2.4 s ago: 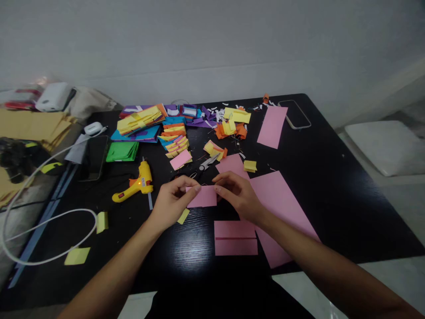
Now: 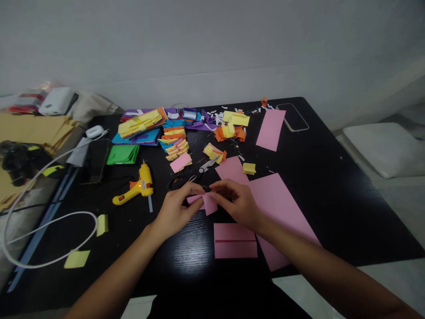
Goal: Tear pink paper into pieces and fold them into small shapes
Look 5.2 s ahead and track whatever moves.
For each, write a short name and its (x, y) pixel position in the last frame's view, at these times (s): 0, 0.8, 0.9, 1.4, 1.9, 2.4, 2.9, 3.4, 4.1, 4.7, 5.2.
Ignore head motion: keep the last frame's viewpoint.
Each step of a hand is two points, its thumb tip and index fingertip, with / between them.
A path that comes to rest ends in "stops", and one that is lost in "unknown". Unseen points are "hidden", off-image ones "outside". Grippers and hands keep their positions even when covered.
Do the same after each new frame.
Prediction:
small folded pink paper: (204, 202) (203, 203) (204, 198) (204, 186) (205, 185) (206, 182) (206, 182) (204, 184) (205, 185) (204, 186) (207, 180)
left hand: (204, 198)/(204, 195) (204, 198)/(202, 194) (204, 197)/(202, 193) (204, 194)/(208, 190) (206, 199)/(216, 192) (205, 195)/(205, 191) (202, 195)/(206, 195) (204, 197)/(207, 194) (203, 198)/(212, 195) (201, 192)/(202, 194) (201, 192)/(201, 189)
right hand: (209, 195)/(209, 189) (210, 195)/(207, 196) (212, 191)/(207, 190) (210, 191)/(213, 193) (212, 188)/(213, 192) (214, 187)/(215, 190) (213, 190)/(214, 189) (210, 192)/(211, 191) (213, 190)/(213, 192) (211, 190)/(211, 192) (213, 186)/(215, 187)

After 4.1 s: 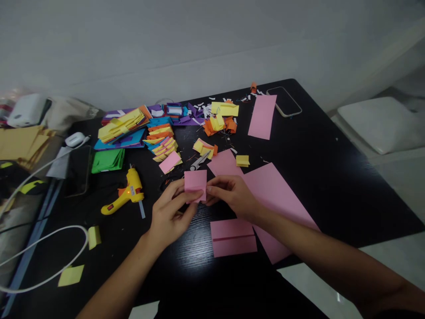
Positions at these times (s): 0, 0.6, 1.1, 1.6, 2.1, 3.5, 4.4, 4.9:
small folded pink paper: (195, 184) (195, 185) (198, 179) (198, 179) (200, 178) (202, 185) (204, 185) (205, 192)
left hand: (195, 198)/(203, 194) (193, 192)/(195, 194) (194, 192)/(193, 188) (195, 195)/(194, 188) (193, 195)/(199, 190) (201, 206)/(200, 194) (187, 193)/(196, 195) (187, 192)/(194, 191)
right hand: (203, 189)/(205, 190) (201, 189)/(203, 191) (204, 184)/(207, 185) (205, 191)/(211, 179) (203, 191)/(204, 187) (200, 194)/(207, 193) (199, 195)/(207, 192) (198, 200)/(199, 195)

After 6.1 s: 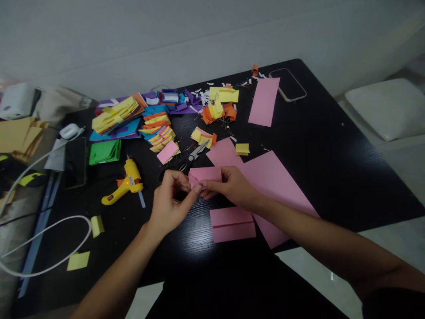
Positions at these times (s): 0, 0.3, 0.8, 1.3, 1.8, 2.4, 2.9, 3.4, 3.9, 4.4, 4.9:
small folded pink paper: (205, 177) (205, 176) (206, 175) (206, 174) (207, 176) (206, 175) (206, 177) (210, 180) (210, 186) (209, 188) (208, 191)
left hand: (199, 190)/(186, 184) (195, 186)/(186, 183) (193, 183)/(189, 191) (196, 182)/(188, 187) (199, 183)/(187, 188) (197, 183)/(187, 188) (197, 183)/(187, 190) (198, 187)/(191, 193) (198, 192)/(193, 189) (196, 190)/(191, 183) (193, 188)/(194, 186)
right hand: (197, 186)/(199, 183) (197, 187)/(199, 183) (197, 186)/(199, 178) (197, 184)/(199, 180) (197, 185)/(198, 177) (198, 183)/(198, 179) (198, 186)/(202, 177) (201, 186)/(205, 171) (201, 187)/(199, 174) (202, 185)/(201, 175) (203, 183)/(203, 179)

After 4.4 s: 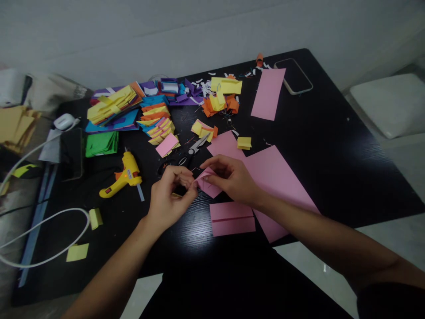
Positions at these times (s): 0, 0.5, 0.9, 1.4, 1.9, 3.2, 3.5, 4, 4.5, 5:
small folded pink paper: (209, 183) (209, 185) (208, 185) (205, 184) (206, 184) (202, 187) (202, 187) stops
left hand: (196, 184)/(191, 177) (193, 182)/(194, 180) (195, 184)/(194, 185) (194, 185)/(193, 182) (201, 186)/(200, 179) (198, 182)/(191, 176) (197, 179)/(195, 173) (202, 182)/(202, 177) (199, 181)/(203, 176) (200, 180)/(201, 183)

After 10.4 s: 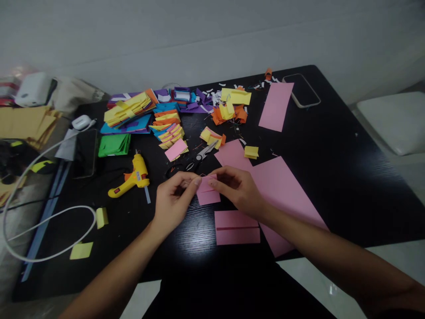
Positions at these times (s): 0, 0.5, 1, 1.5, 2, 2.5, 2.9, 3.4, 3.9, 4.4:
small folded pink paper: (208, 190) (210, 195) (207, 191) (208, 179) (210, 178) (209, 177) (211, 181) (212, 182) (207, 180) (202, 182)
left hand: (200, 180)/(201, 182) (204, 184)/(205, 188) (200, 180)/(199, 185) (202, 179)/(195, 166) (202, 180)/(200, 170) (198, 177)/(199, 171) (205, 179)/(202, 179) (200, 181)/(209, 179) (205, 186)/(200, 172) (204, 183)/(196, 168)
right hand: (208, 182)/(208, 178) (209, 184)/(208, 185) (211, 180)/(211, 181) (210, 182)/(211, 167) (213, 179)/(212, 165) (212, 174)/(211, 167) (205, 187)/(208, 167) (212, 180)/(214, 171) (214, 189)/(209, 172) (212, 176)/(215, 170)

